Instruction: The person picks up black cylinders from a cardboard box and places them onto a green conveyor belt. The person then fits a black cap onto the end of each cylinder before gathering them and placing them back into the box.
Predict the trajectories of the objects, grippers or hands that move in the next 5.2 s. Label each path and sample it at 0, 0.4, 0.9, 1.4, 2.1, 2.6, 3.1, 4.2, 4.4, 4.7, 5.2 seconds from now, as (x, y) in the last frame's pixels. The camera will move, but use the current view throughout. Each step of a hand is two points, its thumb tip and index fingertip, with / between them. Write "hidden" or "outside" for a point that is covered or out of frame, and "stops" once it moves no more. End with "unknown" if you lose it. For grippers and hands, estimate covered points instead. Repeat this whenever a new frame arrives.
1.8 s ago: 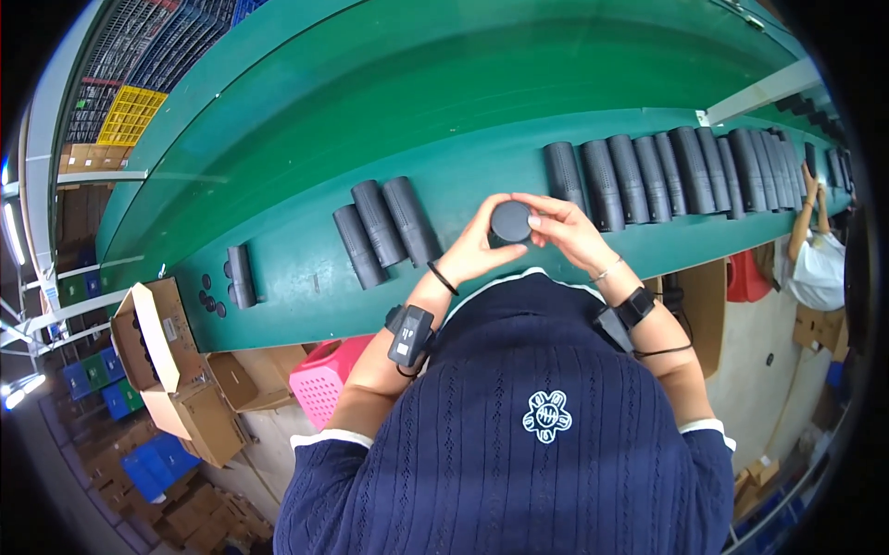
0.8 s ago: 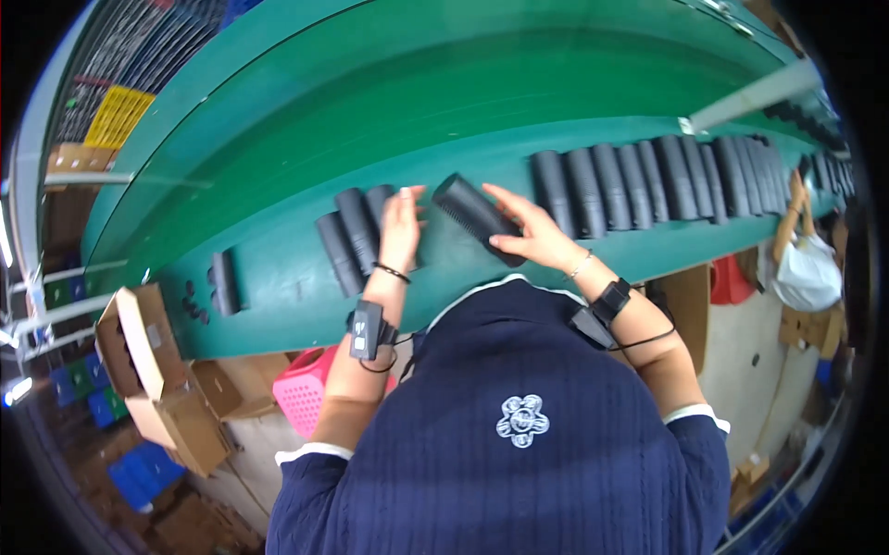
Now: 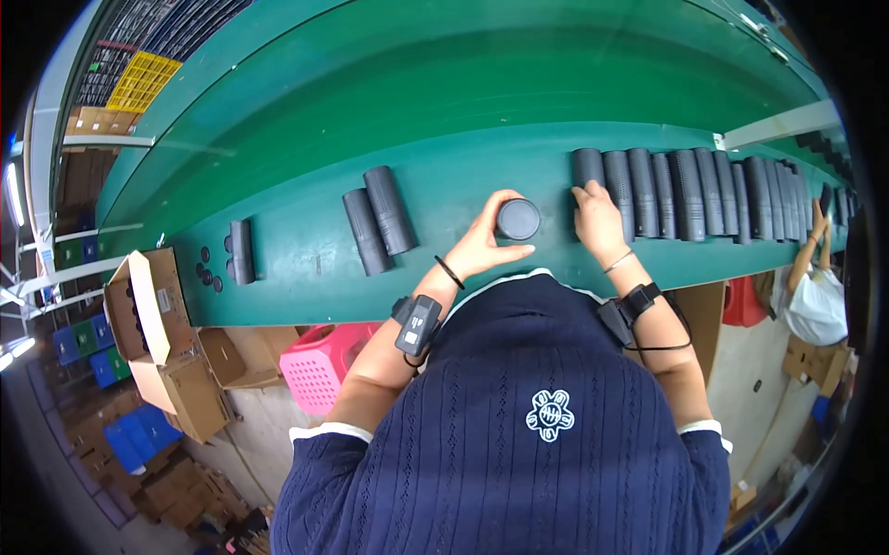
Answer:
black cylinder: (515, 222) (540, 214) (534, 213) (521, 218) (531, 229) (494, 261) (279, 315) (215, 329) (231, 321) (269, 291) (291, 286)
black cylinder: (589, 178) (538, 188) stops
round black cap: (518, 218) (541, 203) (537, 203) (527, 211) (533, 224) (504, 243) (271, 246) (219, 270) stops
round black cap: (228, 243) (228, 243) (228, 243) (228, 243) (228, 243) (228, 243) (228, 243) (238, 278) (251, 275) (273, 242) (307, 274)
left hand: (529, 247)/(522, 198) (553, 234)/(535, 184) (546, 234)/(533, 191) (534, 236)/(520, 189) (541, 251)/(536, 203) (514, 282)/(502, 232) (313, 313)/(294, 288) (243, 320)/(234, 287) (263, 317)/(260, 276) (300, 285)/(293, 248) (337, 289)/(324, 248)
right hand: (581, 208)/(575, 194) (536, 229)/(539, 185) (540, 231)/(538, 185) (526, 238)/(530, 184) (541, 250)/(528, 199) (517, 236)/(503, 226) (277, 232)/(273, 226) (236, 276)/(237, 267) (248, 278)/(253, 267) (276, 259)/(285, 196) (326, 284)/(302, 256)

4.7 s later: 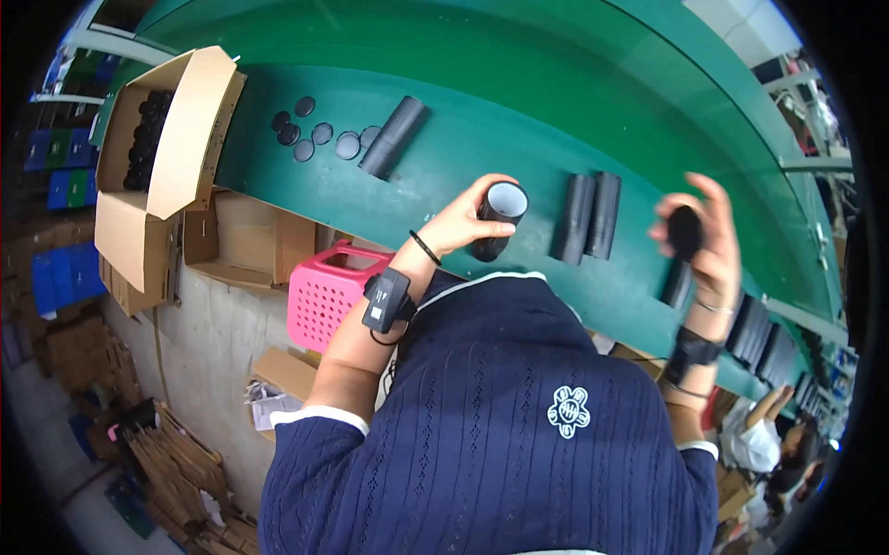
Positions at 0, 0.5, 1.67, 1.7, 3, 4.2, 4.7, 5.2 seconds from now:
black cylinder: (497, 221) (526, 232) (530, 237) (530, 238) (639, 221) (676, 308) (676, 297) (700, 304)
round black cap: (683, 232) (542, 230) (534, 230) (534, 231) (648, 189) (682, 310) (685, 296) (711, 281)
left hand: (516, 233)/(517, 186) (531, 256)/(531, 206) (541, 251)/(536, 213) (540, 251)/(537, 214) (564, 180)/(562, 174) (664, 326)/(686, 294) (673, 318)/(688, 284) (679, 297)/(686, 255)
right hand: (701, 258)/(674, 188) (553, 252)/(548, 209) (546, 255)/(533, 218) (545, 256)/(532, 218) (625, 263)/(655, 232) (689, 318)/(690, 301) (688, 312)/(691, 292) (692, 322)/(720, 300)

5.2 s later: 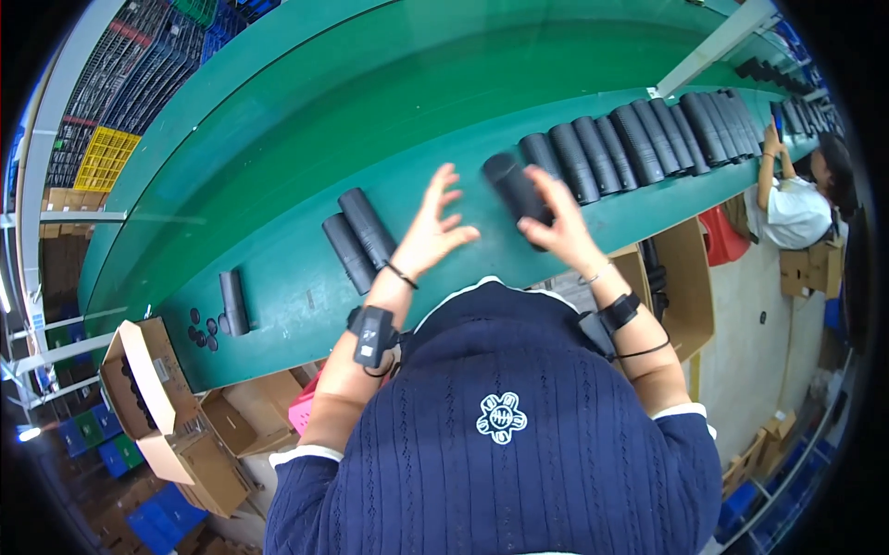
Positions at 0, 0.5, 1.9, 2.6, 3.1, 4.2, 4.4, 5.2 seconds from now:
black cylinder: (518, 197) (542, 160) hidden hidden hidden hidden hidden hidden
black cylinder: (368, 228) (375, 230) (469, 246) (473, 225) (689, 126) hidden hidden hidden
black cylinder: (350, 253) (350, 253) (350, 253) (350, 253) (388, 241) (436, 225) (460, 219) (683, 136)
left hand: (474, 223)/(452, 178) (382, 210)/(340, 188) (487, 269)/(469, 223) (444, 219)/(436, 193) (398, 240)/(374, 206) (407, 217)/(438, 194) (416, 188)/(461, 184) (442, 226)/(454, 229)
right hand: (532, 220)/(538, 169) (546, 184)/(543, 152) (475, 232)/(471, 224) (477, 246)/(474, 182) (688, 137)/(695, 104) (471, 259)/(456, 197) (488, 246)/(477, 210) (711, 182)/(711, 194)

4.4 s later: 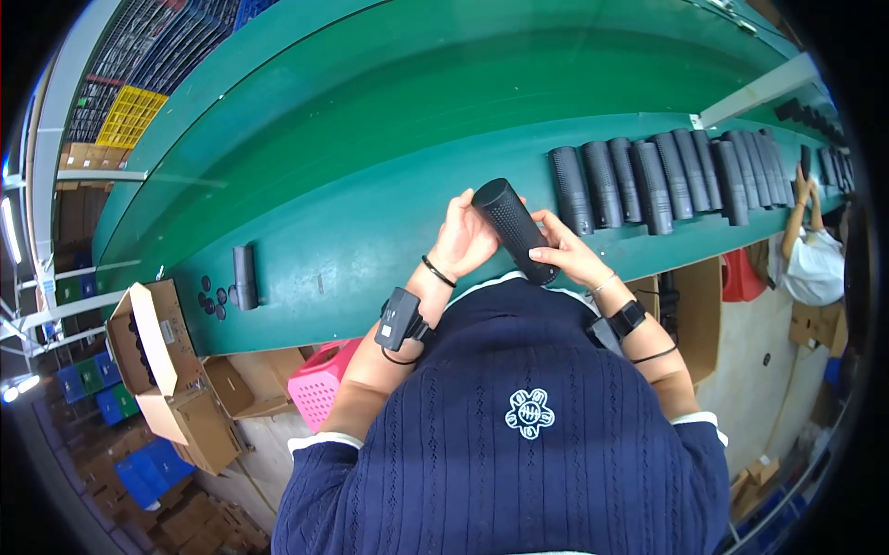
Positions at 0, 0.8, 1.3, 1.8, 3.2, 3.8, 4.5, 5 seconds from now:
black cylinder: (515, 230) (723, 178) (723, 178) hidden hidden hidden hidden hidden
black cylinder: hidden hidden hidden hidden (580, 353) (454, 295) (369, 273) (341, 282)
black cylinder: hidden hidden hidden hidden (601, 359) (484, 292) (354, 243) (354, 243)
black cylinder: hidden hidden hidden hidden (593, 375) (507, 320) (387, 243) (387, 243)
left hand: (467, 188)/(510, 190) (482, 227)/(492, 231) (538, 281)/(544, 288) (551, 347)/(549, 351) (574, 365)/(583, 348) (463, 288)/(462, 260) (388, 290)/(371, 248) (335, 275)/(339, 258)
right hand: (529, 256)/(521, 217) (738, 220)/(736, 230) (706, 328)/(699, 317) (555, 401)/(551, 402) (573, 373)/(582, 362) (495, 317)/(503, 281) (387, 251)/(383, 237) (352, 285)/(348, 253)

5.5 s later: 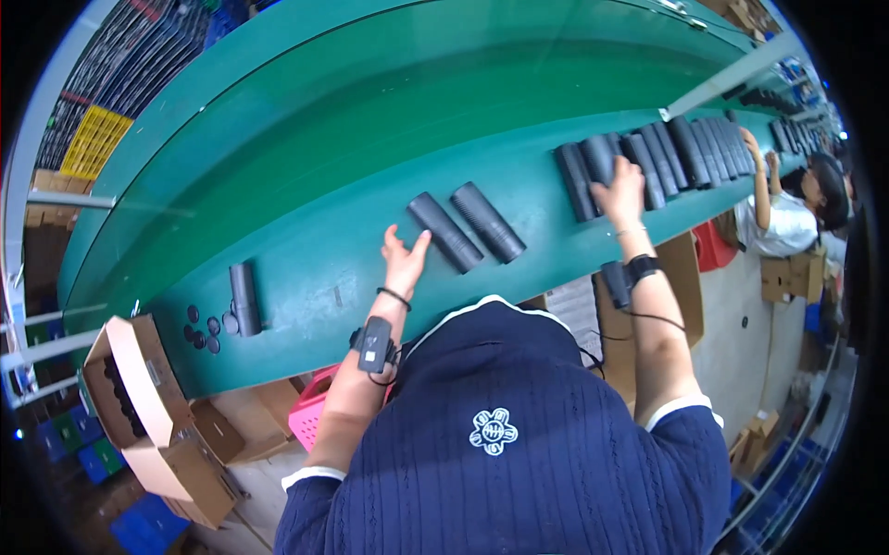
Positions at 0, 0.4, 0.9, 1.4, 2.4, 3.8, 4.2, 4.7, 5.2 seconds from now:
black cylinder: (444, 232) (444, 232) (444, 232) (444, 232) (444, 232) (493, 233) (481, 235) (497, 233) (715, 200)
black cylinder: (488, 222) (507, 203) (455, 256) (428, 268) (402, 273) hidden hidden hidden hidden
left hand: (429, 233)/(395, 228) (452, 220)/(408, 207) (458, 265)/(444, 219) (419, 255)/(415, 235) (396, 252)/(390, 237) (495, 260)/(484, 217) (491, 251)/(474, 216) (495, 246)/(484, 204) (541, 198)/(511, 182)
right hand: (599, 187)/(615, 160) (513, 214)/(522, 176) (473, 217)/(451, 212) (436, 242)/(419, 240) (404, 246)/(402, 239) (546, 200)/(534, 192) (490, 224)/(477, 215) (503, 273)/(499, 227) (694, 226)/(723, 210)

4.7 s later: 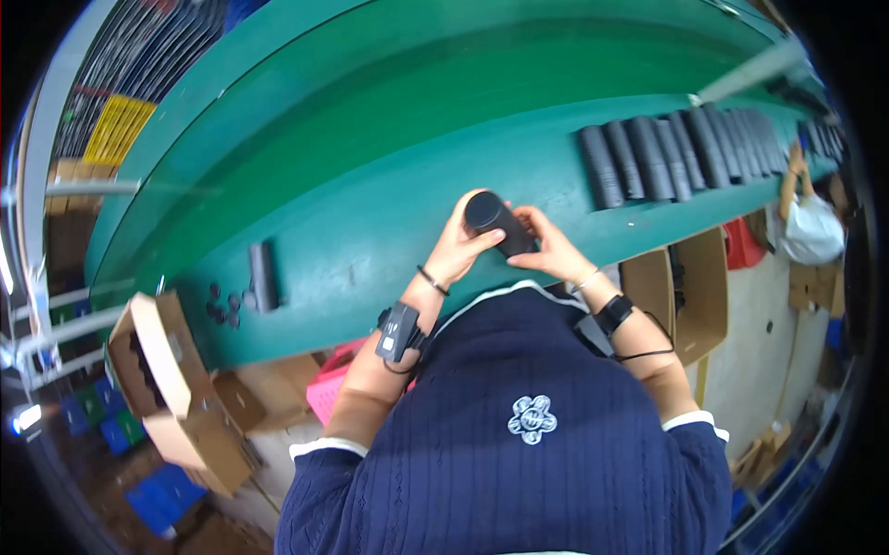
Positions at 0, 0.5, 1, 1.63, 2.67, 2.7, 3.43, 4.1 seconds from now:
black cylinder: (500, 226) (738, 193) (756, 150) (813, 176) (765, 162) (770, 167) (776, 144) (776, 144)
left hand: (504, 236)/(494, 191) (556, 185)/(526, 166) (582, 188)/(529, 170) (562, 178)/(511, 172) (548, 182)/(500, 151) (549, 182)/(503, 151) (573, 154)/(526, 134) (592, 136)/(537, 122)
right hand: (514, 263)/(511, 215) (719, 223)/(751, 207) (757, 180)/(778, 160) (808, 192)/(817, 194) (785, 171)/(785, 167) (791, 177)/(793, 174) (788, 218)/(784, 208) (722, 248)/(719, 229)

